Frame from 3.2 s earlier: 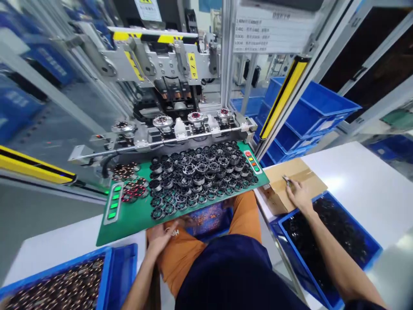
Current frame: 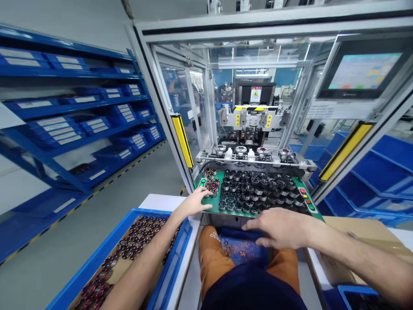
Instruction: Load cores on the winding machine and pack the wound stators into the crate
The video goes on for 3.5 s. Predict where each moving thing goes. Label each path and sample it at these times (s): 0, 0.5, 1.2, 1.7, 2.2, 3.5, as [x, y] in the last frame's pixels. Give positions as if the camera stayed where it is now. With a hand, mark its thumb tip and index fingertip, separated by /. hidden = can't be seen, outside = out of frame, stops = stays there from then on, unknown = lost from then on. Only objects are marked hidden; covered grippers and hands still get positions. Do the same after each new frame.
red-wire wound stator: [262, 151] [262, 151] [263, 149] [263, 150] [236, 149] hidden
red-wire wound stator: [285, 152] [285, 152] [285, 150] [284, 152] [281, 141] hidden
left hand: [211, 206]/[213, 196] [219, 198]/[220, 190] [265, 154]/[262, 149] [265, 154]/[261, 150] [239, 159]/[231, 163] [226, 188]/[226, 185]
right hand: [258, 245]/[240, 229] [269, 230]/[253, 216] [283, 155]/[285, 151] [279, 158]/[283, 158] [275, 137]/[285, 147] [231, 187]/[234, 187]

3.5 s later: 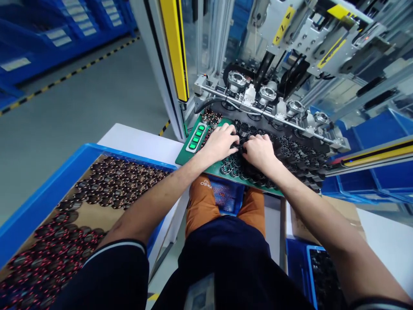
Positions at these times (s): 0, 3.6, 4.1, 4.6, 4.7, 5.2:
black unwound stator core: [234, 142] [308, 94] [290, 102] [291, 102] [290, 103] [294, 111]
black unwound stator core: [244, 149] [339, 113] [322, 115] [321, 115] [320, 115] [313, 121]
left hand: [236, 149]/[236, 145] [309, 106]/[311, 93] [290, 108]/[293, 100] [290, 109]/[293, 101] [291, 109]/[293, 101] [285, 122]/[297, 107]
right hand: [244, 151]/[246, 151] [331, 119]/[337, 110] [315, 120]/[319, 113] unknown

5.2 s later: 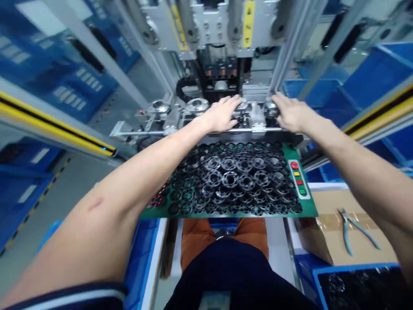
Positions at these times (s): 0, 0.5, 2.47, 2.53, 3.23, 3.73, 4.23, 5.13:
black unwound stator core: hidden hidden hidden [131, 215] [127, 214] [100, 185] [135, 95] [161, 100]
black unwound stator core: hidden hidden [322, 208] [319, 209] [315, 210] [331, 171] [196, 91] [202, 98]
left hand: [235, 124]/[243, 100] [178, 159]/[178, 142] unknown
right hand: [278, 119]/[271, 96] [195, 153]/[191, 142] [305, 212]/[320, 204] [303, 212]/[321, 207] [306, 214]/[318, 205] [313, 180]/[332, 159] [191, 102]/[192, 88] [199, 104]/[199, 93]

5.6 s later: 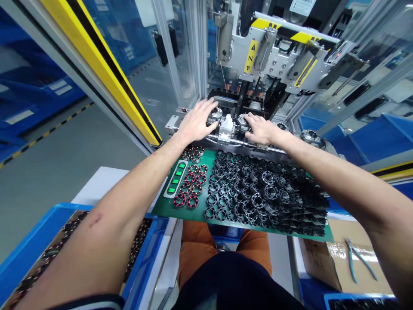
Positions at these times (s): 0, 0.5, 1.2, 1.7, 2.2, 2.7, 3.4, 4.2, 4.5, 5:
red-wire wound stator: [192, 201] [192, 201] [192, 201] [192, 201] [191, 203] [182, 233] [227, 277] [267, 277] [259, 277] [265, 286]
left hand: [216, 124]/[218, 104] [215, 123]/[218, 109] [216, 122]/[217, 107] [195, 189]/[187, 179] [199, 207]/[196, 208] [189, 245]/[182, 242] [229, 285]/[220, 265] [250, 284]/[249, 288] [249, 290]/[247, 272] [247, 276]/[246, 279]
right hand: [244, 135]/[243, 115] [236, 128]/[241, 115] [299, 130]/[304, 118] [353, 199]/[352, 184] [338, 225]/[331, 215] [329, 225]/[321, 219] [348, 270]/[349, 253] [269, 286]/[267, 258] [262, 288]/[259, 257] [269, 293]/[262, 264]

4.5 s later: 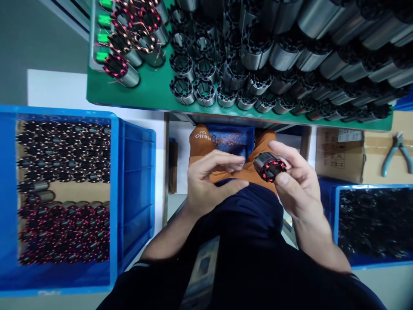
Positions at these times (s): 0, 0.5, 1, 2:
red-wire wound stator: [270, 167] [277, 175] [253, 184] [271, 166]
left hand: [253, 181]/[249, 161] [251, 167]/[248, 173] [252, 179]/[248, 181] [276, 199]/[266, 149]
right hand: [274, 177]/[272, 145] [286, 181]/[277, 150] [249, 195]/[251, 154] [271, 171]/[274, 132]

